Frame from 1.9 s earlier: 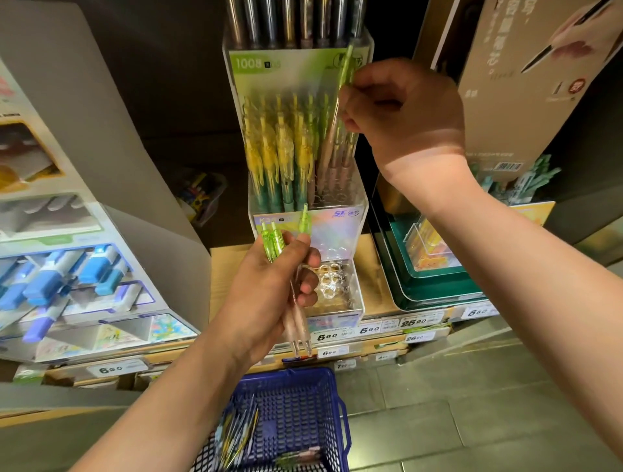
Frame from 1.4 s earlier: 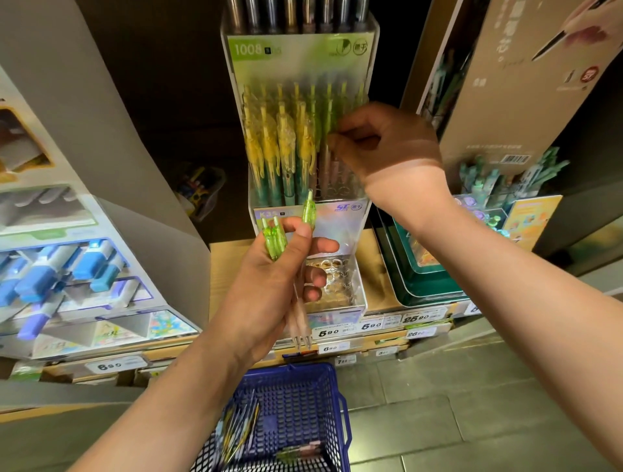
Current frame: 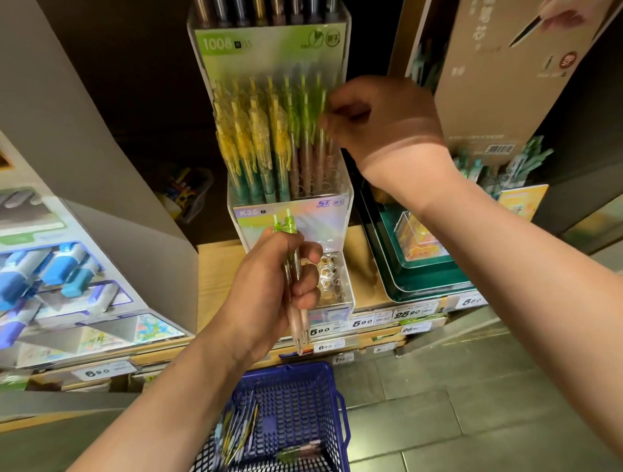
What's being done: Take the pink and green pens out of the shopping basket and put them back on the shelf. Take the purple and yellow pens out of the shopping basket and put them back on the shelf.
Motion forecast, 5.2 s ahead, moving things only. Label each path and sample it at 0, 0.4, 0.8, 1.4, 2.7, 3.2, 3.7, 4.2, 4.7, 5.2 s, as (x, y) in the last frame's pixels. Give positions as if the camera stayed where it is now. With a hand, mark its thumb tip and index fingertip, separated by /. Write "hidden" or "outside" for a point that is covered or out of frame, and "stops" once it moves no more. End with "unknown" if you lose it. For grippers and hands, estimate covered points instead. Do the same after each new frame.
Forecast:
pink and green pen: hidden (302, 261) (312, 246) (372, 76) hidden hidden hidden hidden hidden hidden
pink and green pen: hidden (293, 275) (292, 273) (287, 285) (323, 170) (299, 138) (297, 150) hidden hidden hidden
left hand: (302, 239)/(298, 235) (308, 228)/(326, 227) (315, 228)/(339, 232) (300, 225)/(300, 251) (303, 221)/(307, 217) (291, 246)/(290, 227) (283, 254)/(285, 241) (232, 270)/(246, 270) (172, 430)/(188, 430) (218, 467)/(224, 466)
right hand: (323, 106)/(322, 102) (313, 167)/(331, 173) (313, 191)/(304, 194) (387, 49)/(392, 38) (328, 149)/(332, 143) (298, 124)/(304, 132) (296, 153)/(297, 153) (274, 197)/(267, 197) (229, 429)/(226, 425) (255, 448)/(252, 451)

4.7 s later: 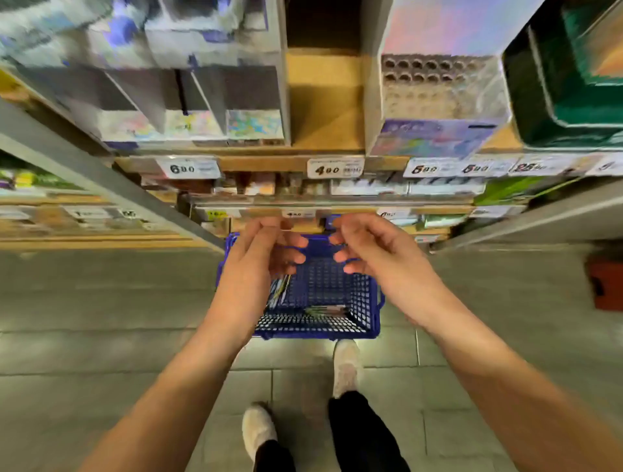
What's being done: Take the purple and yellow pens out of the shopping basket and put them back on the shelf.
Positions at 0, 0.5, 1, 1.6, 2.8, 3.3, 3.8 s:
bunch of pink and green pens: (326, 311) (326, 311) (326, 311) (320, 294) (290, 282) (274, 275) (276, 276)
left hand: (271, 229)/(289, 231) (270, 300)/(275, 300) (300, 284)/(302, 288) (300, 282)/(301, 284) (292, 272)/(296, 276) (279, 268)/(281, 268) (279, 267)/(282, 267)
right hand: (340, 231)/(332, 230) (305, 290)/(302, 293) (332, 311)/(327, 302) (323, 299)/(319, 283) (288, 283)/(291, 286) (319, 297)/(319, 291) (318, 291)/(319, 289)

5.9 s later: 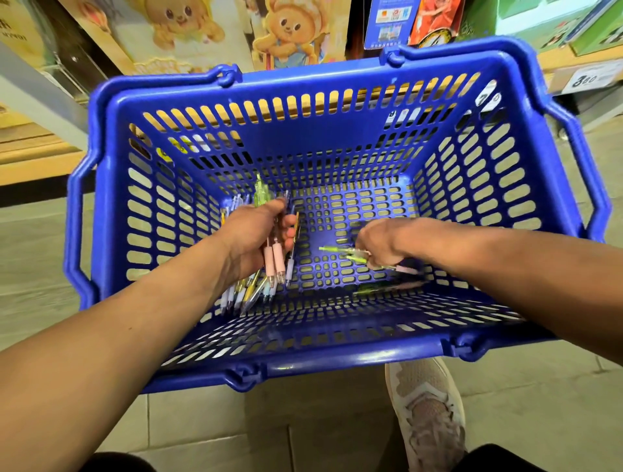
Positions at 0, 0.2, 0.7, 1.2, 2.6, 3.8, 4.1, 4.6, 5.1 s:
bunch of pink and green pens: (270, 231) (269, 229) (278, 227) (258, 211) (267, 217) (281, 170) (278, 169) (258, 192) hidden
pink and green pen: hidden hidden hidden hidden (376, 289) (329, 170) (326, 163) (361, 195) hidden
left hand: (283, 203)/(291, 208) (279, 199)/(289, 210) (282, 192)/(294, 208) (260, 178)/(272, 192) (284, 193)/(282, 196) (290, 135)/(293, 147) (291, 141)/(292, 153) (283, 155)/(289, 170) unknown
right hand: (381, 260)/(378, 259) (345, 238)/(342, 240) (281, 212)/(279, 216) (276, 207)/(279, 208) (383, 290)/(388, 284) (315, 165)/(305, 161) (309, 158)/(300, 159) (339, 167)/(327, 174) unknown

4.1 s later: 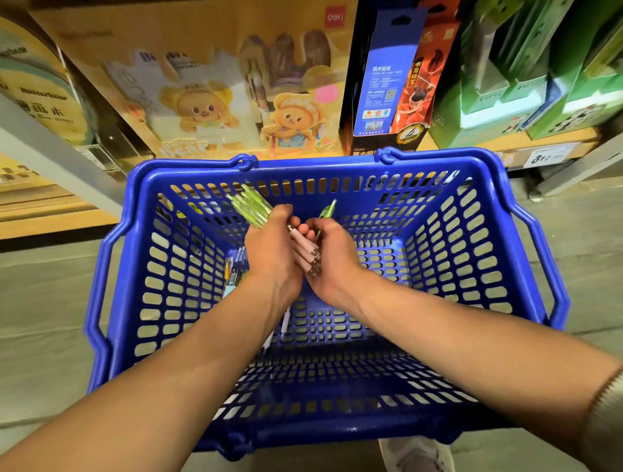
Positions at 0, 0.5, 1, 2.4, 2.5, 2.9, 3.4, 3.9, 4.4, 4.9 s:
bunch of pink and green pens: (279, 232) (263, 262) hidden hidden hidden hidden hidden hidden hidden hidden
pink and green pen: (321, 228) (351, 262) hidden hidden hidden hidden hidden hidden hidden hidden
left hand: (291, 209)/(292, 218) (285, 229)/(290, 245) unknown
right hand: (307, 222)/(299, 225) (332, 237)/(322, 244) unknown

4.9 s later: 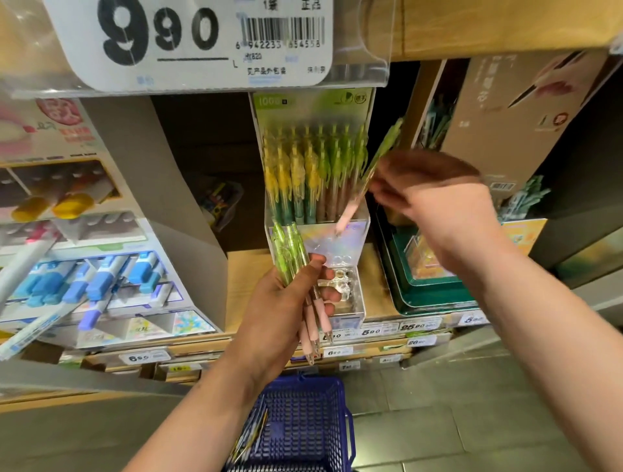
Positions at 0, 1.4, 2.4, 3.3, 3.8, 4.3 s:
bunch of pink and green pens: (300, 290) (305, 285) (315, 293) (309, 294) (296, 298) (296, 299)
pink and green pen: hidden (331, 273) (359, 179) hidden hidden hidden
pink and green pen: hidden hidden hidden (333, 252) (337, 170) (325, 193)
left hand: (318, 260)/(329, 265) (327, 256)/(343, 265) (331, 262)/(336, 263) (320, 251)/(346, 249) (313, 264)/(317, 267) (310, 262)/(317, 265)
right hand: (381, 168)/(379, 164) (329, 240)/(328, 245) (364, 167)/(361, 165) (343, 222)/(341, 217) (349, 154)/(351, 145) (330, 194)/(329, 190)

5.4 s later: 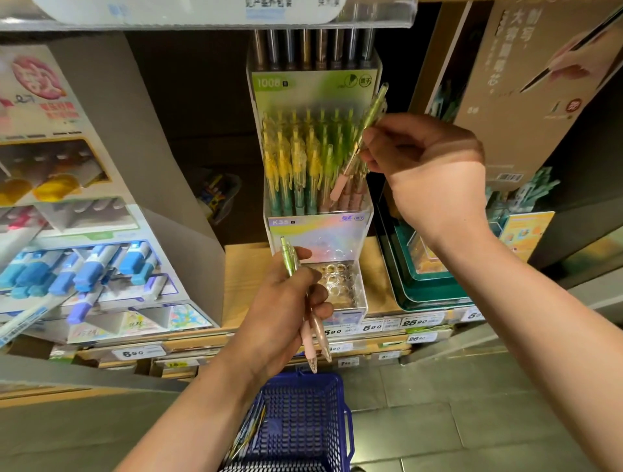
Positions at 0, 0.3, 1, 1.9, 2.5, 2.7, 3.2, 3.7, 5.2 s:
pink and green pen: (358, 146) (354, 149) (344, 178) (344, 178) (344, 178) (344, 178) (344, 178) (344, 178) hidden
pink and green pen: hidden hidden (323, 275) (375, 151) (354, 179) (360, 177) (360, 177) (360, 177) hidden
pink and green pen: hidden hidden (299, 299) (307, 305) (325, 275) (334, 268) (368, 210) (381, 154) hidden
left hand: (317, 271)/(317, 254) (321, 272)/(332, 253) (330, 262)/(339, 250) (311, 258)/(312, 270) (328, 249)/(339, 251) (334, 256)/(346, 237) (335, 233)/(343, 224) (320, 243)/(330, 237) outside
right hand: (370, 135)/(369, 125) (366, 133)/(364, 123) (352, 203)/(347, 211) (390, 129)/(392, 122) (363, 181)/(359, 169) (370, 198)/(366, 198) (380, 200)/(378, 194) (387, 146)/(390, 138) outside

